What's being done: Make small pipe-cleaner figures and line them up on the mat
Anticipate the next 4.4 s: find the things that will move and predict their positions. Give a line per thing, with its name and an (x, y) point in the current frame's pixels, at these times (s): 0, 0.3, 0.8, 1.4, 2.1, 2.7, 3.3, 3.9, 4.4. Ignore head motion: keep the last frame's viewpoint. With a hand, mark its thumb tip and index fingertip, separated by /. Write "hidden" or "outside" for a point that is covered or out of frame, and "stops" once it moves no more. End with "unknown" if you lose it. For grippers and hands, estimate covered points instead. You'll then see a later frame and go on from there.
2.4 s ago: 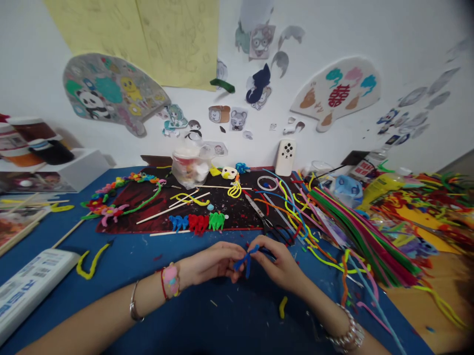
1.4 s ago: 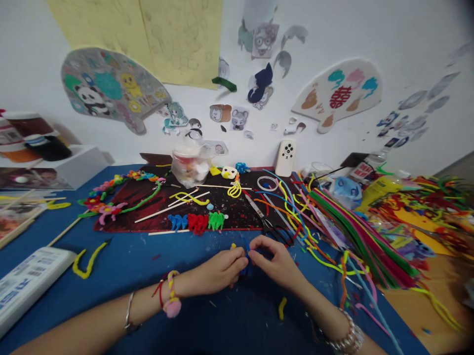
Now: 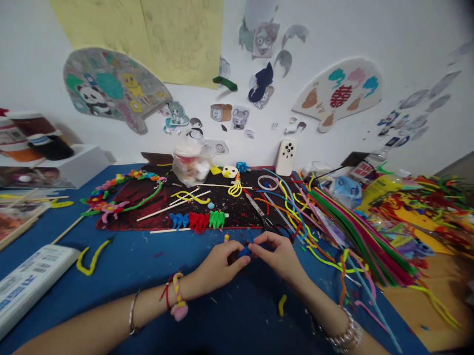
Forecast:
blue pipe cleaner: (246, 251) (246, 250) (245, 251) (246, 252) (243, 261) (245, 254) (245, 261) (244, 257) (248, 250)
left hand: (248, 258)/(245, 264) (247, 253)/(246, 265) (250, 259)/(246, 262) (249, 255)/(249, 259) (249, 264)/(242, 268) (250, 258)/(247, 261) (244, 269)/(247, 257) (249, 250)/(246, 264) (253, 262)/(251, 276)
right hand: (250, 246)/(255, 247) (250, 247)/(254, 247) (249, 249)/(251, 249) (249, 250)/(250, 250) (246, 257)/(249, 258) (248, 252)/(250, 252) (245, 266)/(249, 259) (247, 258)/(248, 255) (248, 254)/(248, 253)

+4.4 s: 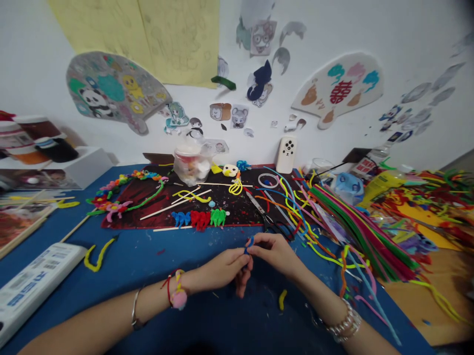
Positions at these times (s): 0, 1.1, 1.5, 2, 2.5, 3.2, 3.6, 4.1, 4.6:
blue pipe cleaner: (248, 247) (246, 260) (249, 247) (243, 243) (245, 243) (246, 248) (246, 248) (240, 232) (226, 189)
left hand: (253, 257)/(251, 271) (244, 252)/(240, 253) (248, 249)/(250, 255) (242, 239)/(245, 241) (243, 240)/(245, 243) (245, 247)/(246, 249) (248, 244)/(245, 246) (245, 232)/(244, 244) (231, 184)/(233, 199)
right hand: (248, 250)/(248, 249) (248, 256)/(246, 261) (250, 241)/(248, 246) (248, 248)/(238, 229) (247, 244)/(235, 240) (245, 246)/(248, 245) (246, 243)/(248, 244) (244, 228)/(243, 232) (232, 182)/(233, 187)

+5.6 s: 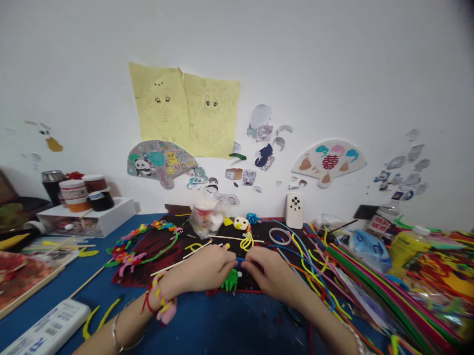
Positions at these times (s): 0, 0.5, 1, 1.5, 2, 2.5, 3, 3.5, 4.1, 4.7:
blue pipe cleaner: (240, 262) (236, 260) (243, 246) (245, 249) (246, 251) (247, 250) (249, 248) (250, 249) (245, 252) (247, 247)
left hand: (237, 262)/(228, 275) (235, 262)/(231, 257) (246, 249)/(244, 267) (249, 253)/(246, 269) (252, 258)/(250, 273) (251, 259)/(249, 270) (239, 260)/(237, 268) (238, 264)/(238, 272) (242, 252)/(242, 270) (249, 253)/(247, 264)
right hand: (245, 262)/(249, 272) (243, 266)/(249, 282) (244, 256)/(243, 275) (248, 255)/(248, 251) (251, 249)/(250, 250) (250, 249)/(250, 258) (253, 246)/(253, 254) (253, 248)/(254, 256) (246, 253)/(248, 265) (250, 250)/(248, 247)

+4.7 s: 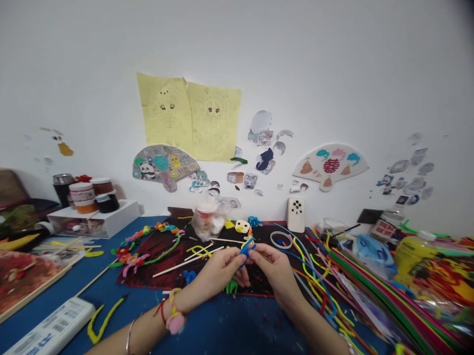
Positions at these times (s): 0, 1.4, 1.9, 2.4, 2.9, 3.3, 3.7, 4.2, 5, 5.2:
blue pipe cleaner: (247, 249) (253, 281) (251, 257) (247, 259) (245, 265) (245, 260) (248, 274) (246, 272) (240, 267) (241, 253)
left hand: (248, 255)/(247, 266) (253, 286)/(252, 299) (247, 256)/(245, 272) (246, 260)/(240, 273) (246, 270)/(241, 280) (245, 259)/(240, 271) (239, 275)/(241, 278) (244, 276)/(240, 275) (243, 264)/(240, 270) (242, 251)/(240, 250)
right hand: (250, 252)/(248, 249) (252, 273)/(250, 274) (258, 262)/(252, 261) (259, 276)/(246, 265) (249, 266)/(248, 267) (251, 262)/(244, 260) (251, 276)/(250, 279) (251, 277)/(250, 279) (246, 273)/(249, 290) (245, 262)/(245, 277)

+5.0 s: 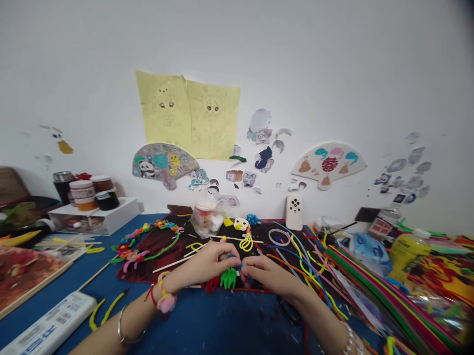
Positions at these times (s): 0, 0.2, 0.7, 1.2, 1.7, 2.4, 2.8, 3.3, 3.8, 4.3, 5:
blue pipe cleaner: (237, 262) (238, 249) (238, 257) (239, 252) (236, 257) (238, 253) (242, 252) (242, 262) (244, 255) (249, 268) hidden
left hand: (240, 259)/(237, 265) (239, 247)/(237, 246) (235, 254)/(238, 255) (237, 253)/(239, 253) (231, 256)/(227, 259) (237, 253)/(232, 262) (244, 256)/(241, 267) (248, 258)/(244, 273) (248, 260)/(247, 271) (241, 267)/(246, 260) (237, 282)/(231, 281)
right hand: (242, 268)/(246, 284) (242, 257)/(242, 272) (238, 261)/(244, 276) (239, 258)/(243, 273) (238, 264)/(243, 277) (242, 254)/(240, 267) (244, 256)/(242, 255) (247, 257)/(242, 259) (244, 251)/(242, 254) (249, 266)/(250, 276) (246, 281)/(245, 290)

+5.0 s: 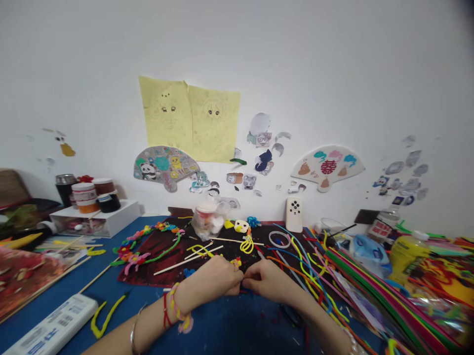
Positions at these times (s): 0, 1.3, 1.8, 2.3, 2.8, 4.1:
blue pipe cleaner: hidden (246, 280) (243, 274) (242, 267) (241, 262) (244, 257)
left hand: (238, 284)/(232, 283) (239, 278)/(230, 282) (237, 274)/(231, 276) (238, 270)/(231, 276) (238, 264)/(231, 272) (237, 260)/(237, 259)
right hand: (248, 283)/(247, 292) (244, 277)/(243, 286) (248, 276)/(248, 290) (248, 269)/(255, 287) (246, 264)/(242, 277) (252, 260)/(245, 252)

